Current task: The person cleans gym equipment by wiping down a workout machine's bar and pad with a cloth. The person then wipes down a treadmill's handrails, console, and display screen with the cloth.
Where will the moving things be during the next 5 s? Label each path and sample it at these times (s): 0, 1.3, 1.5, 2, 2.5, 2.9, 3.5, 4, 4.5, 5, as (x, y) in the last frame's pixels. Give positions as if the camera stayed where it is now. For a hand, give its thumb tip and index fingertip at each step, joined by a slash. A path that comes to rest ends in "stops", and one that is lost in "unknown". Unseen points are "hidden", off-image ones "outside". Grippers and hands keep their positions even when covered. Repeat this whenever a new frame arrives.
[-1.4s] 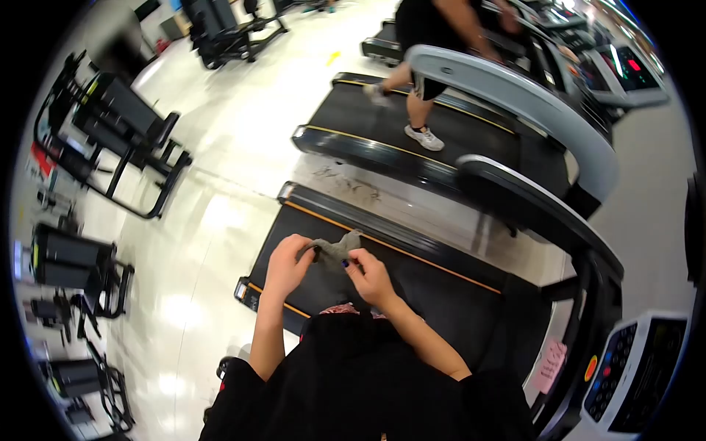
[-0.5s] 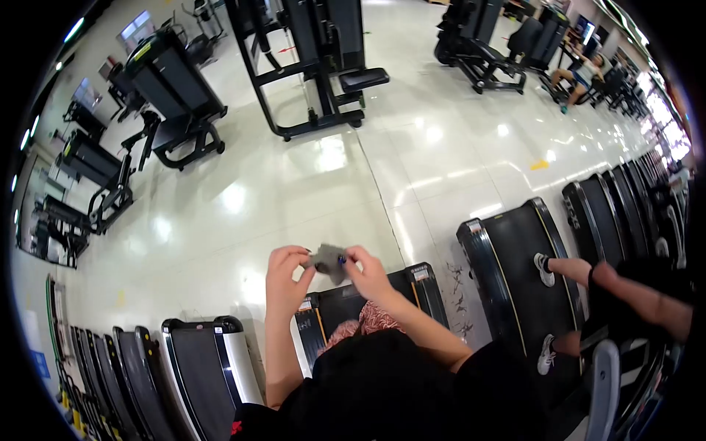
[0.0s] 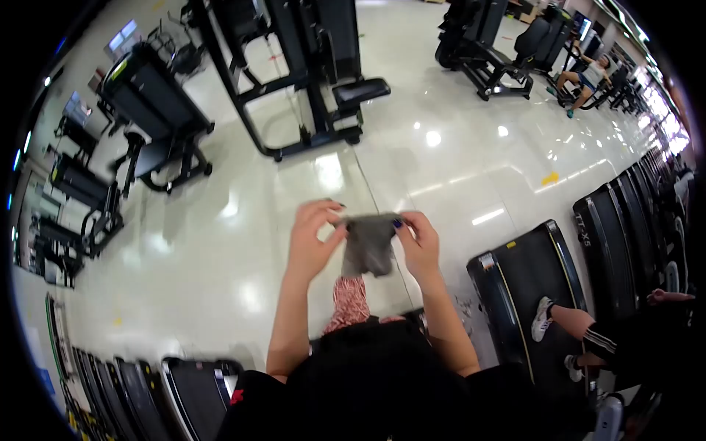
gray cleaning cloth: (368, 243) (404, 49) (410, 37) (417, 24) (391, 15) (367, 18) (325, 16) (313, 23) stops
left hand: (342, 229)/(337, 225) (399, 45)/(398, 46) (404, 33)/(403, 35) (410, 21)/(409, 22) (385, 12)/(384, 13) (360, 16)/(359, 17) (315, 12)/(314, 13) (304, 18)/(303, 19) stops
right hand: (398, 224)/(398, 218) (413, 47)/(414, 48) (420, 35)/(420, 37) (424, 22)/(423, 23) (396, 11)/(396, 12) (372, 17)/(372, 16) (328, 10)/(327, 9) (317, 16)/(318, 17) (310, 11)/(312, 12) (311, 13)/(313, 14)

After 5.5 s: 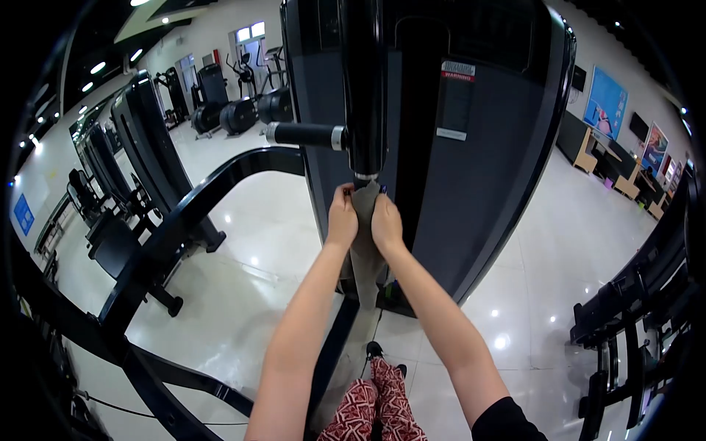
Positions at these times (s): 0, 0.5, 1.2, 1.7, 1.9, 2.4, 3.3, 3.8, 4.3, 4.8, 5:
gray cleaning cloth: (365, 237) (391, 221) (426, 282) (383, 262) (371, 256) (369, 237) (369, 248) (362, 126) (364, 138) (363, 151) (361, 151)
left hand: (345, 192)/(352, 187) (367, 203)/(384, 209) (409, 212)/(424, 221) (365, 197)/(384, 204) (352, 199)/(372, 204) (351, 229)/(370, 229) (352, 244)/(364, 245) (331, 41)/(321, 47) (336, 57)/(335, 66) (343, 96)/(346, 92) (345, 96)/(348, 92)
right hand: (380, 193)/(372, 198) (380, 212)/(392, 210) (430, 223)/(439, 219) (379, 208)/(395, 205) (363, 210)/(382, 199) (365, 237)/(386, 220) (366, 252)/(381, 244) (405, 42)/(419, 58) (400, 61)/(403, 70) (394, 89)/(394, 97) (398, 90)/(397, 97)

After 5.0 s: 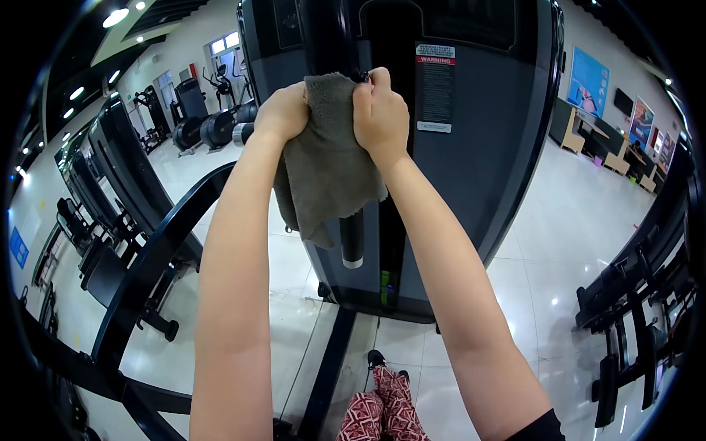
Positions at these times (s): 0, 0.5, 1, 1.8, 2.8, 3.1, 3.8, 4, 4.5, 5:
gray cleaning cloth: (329, 158) (335, 151) (334, 152) (331, 191) (349, 246) (353, 300) (343, 266) (345, 252) (344, 313) hidden
left hand: (306, 97)/(311, 92) (313, 77)/(314, 84) (309, 88)/(306, 93) (299, 105)/(291, 111) (329, 194)/(345, 197) (318, 256)/(319, 265) (264, 176)/(277, 196) (301, 182)/(309, 198) (321, 278)/(331, 291) unknown
right hand: (364, 80)/(365, 89) (370, 90)/(364, 108) (376, 103)/(369, 115) (378, 132)/(376, 153) (361, 200)/(348, 208) (385, 264)/(386, 272) (412, 149)/(416, 171) (395, 165)/(396, 179) (355, 278)/(351, 291) unknown

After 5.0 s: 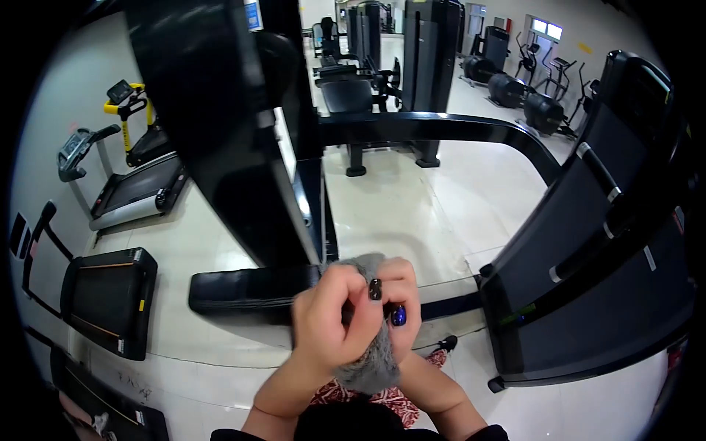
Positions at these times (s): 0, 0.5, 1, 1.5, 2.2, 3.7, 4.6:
gray cleaning cloth: (367, 336) (200, 290) (249, 315) (250, 314) (247, 303) (196, 154) (198, 144)
left hand: (372, 290)/(364, 291) (153, 255)/(165, 239) (222, 231)/(223, 227) (224, 272)/(228, 239) (226, 266)/(234, 240) (180, 173)/(164, 157) (180, 166)/(171, 128)
right hand: (367, 303)/(368, 285) (229, 298)/(236, 267) (238, 252)/(269, 267) (243, 263)/(260, 248) (250, 277)/(275, 264) (216, 198)/(197, 158) (210, 189)/(190, 148)

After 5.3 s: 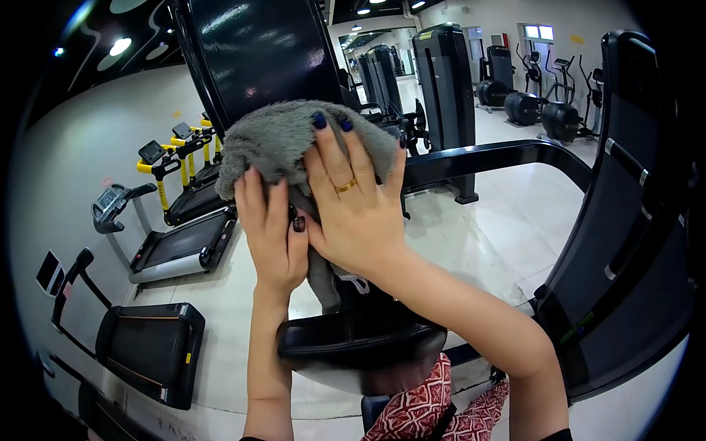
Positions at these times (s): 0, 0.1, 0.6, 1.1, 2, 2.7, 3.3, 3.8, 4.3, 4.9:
gray cleaning cloth: (298, 160) (297, 161) (308, 215) (306, 162) (314, 166) (300, 177) (340, 188) (311, 192) (325, 280) (349, 286)
left hand: (298, 220)/(277, 175) (305, 230)/(279, 173) (249, 214)/(263, 187) (305, 224)/(254, 171) (323, 232)/(290, 174) (293, 211)/(271, 175) (307, 234)/(317, 204) (306, 224)/(279, 183) (343, 291)/(341, 267) (335, 296)/(337, 273)
right hand: (305, 210)/(308, 154) (306, 212)/(306, 155) (304, 248)/(271, 223) (309, 210)/(322, 140) (325, 215)/(340, 151) (314, 232)/(316, 167) (320, 229)/(353, 173) (319, 237)/(317, 206) (381, 285)/(362, 266) (384, 281)/(361, 271)

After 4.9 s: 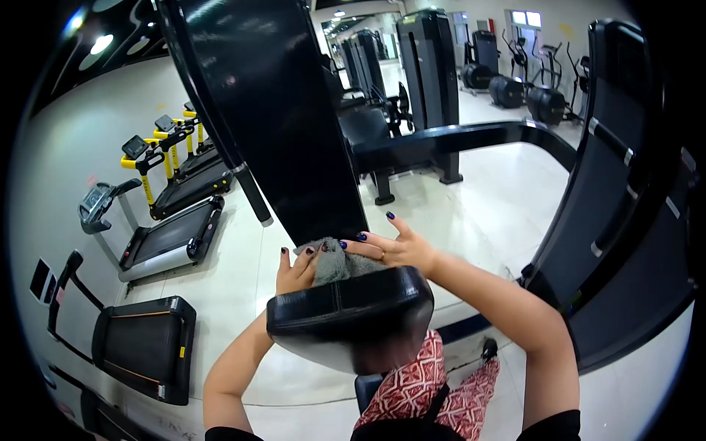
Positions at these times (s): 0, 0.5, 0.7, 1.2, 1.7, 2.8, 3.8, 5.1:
gray cleaning cloth: (336, 262) (340, 252) (342, 248) (336, 236) (335, 236) (603, 270) hidden hidden
left hand: (323, 274)/(324, 251) (336, 298)/(338, 286) (319, 247)/(313, 248) (324, 240)/(317, 206) (297, 241)/(295, 228) (598, 296)/(597, 241) unknown
right hand: (371, 256)/(348, 246) (396, 288)/(381, 279) (379, 248)/(379, 245) (371, 234)/(357, 217) (372, 229)/(350, 213) (599, 304)/(590, 269) unknown

